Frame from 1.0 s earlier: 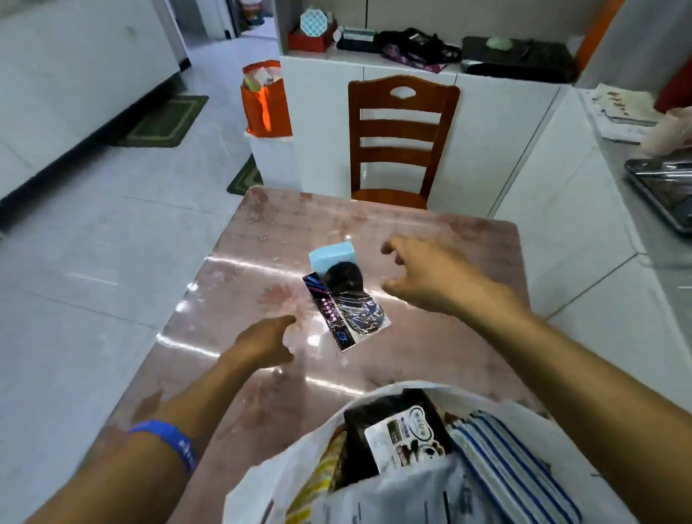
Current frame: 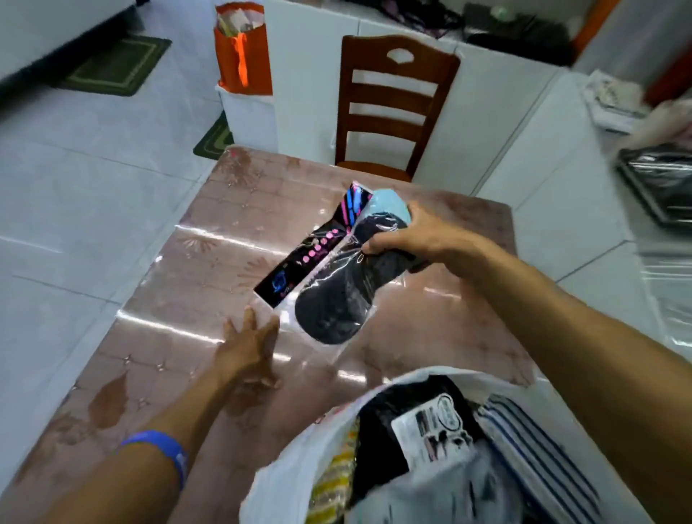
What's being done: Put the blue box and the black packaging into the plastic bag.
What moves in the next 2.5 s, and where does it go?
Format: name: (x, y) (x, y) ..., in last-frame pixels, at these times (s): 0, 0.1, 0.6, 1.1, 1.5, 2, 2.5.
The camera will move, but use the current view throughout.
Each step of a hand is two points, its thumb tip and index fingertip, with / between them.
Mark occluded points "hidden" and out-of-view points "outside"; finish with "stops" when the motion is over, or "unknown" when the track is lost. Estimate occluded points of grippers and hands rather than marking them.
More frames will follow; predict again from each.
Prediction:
blue box and black packaging: (342, 265) (393, 275) outside outside outside outside outside
white plastic shopping bag: (422, 459) (422, 459) outside outside outside outside (376, 344)
left hand: (281, 383)/(268, 335) (289, 373)/(274, 357) outside outside outside/(372, 504) (306, 508)/(321, 467) (269, 215)/(276, 213)
right hand: (362, 246)/(383, 218) (450, 273)/(454, 235) outside/(632, 471) outside/(487, 486) outside/(484, 464) outside/(689, 484) (580, 317)/(552, 306)

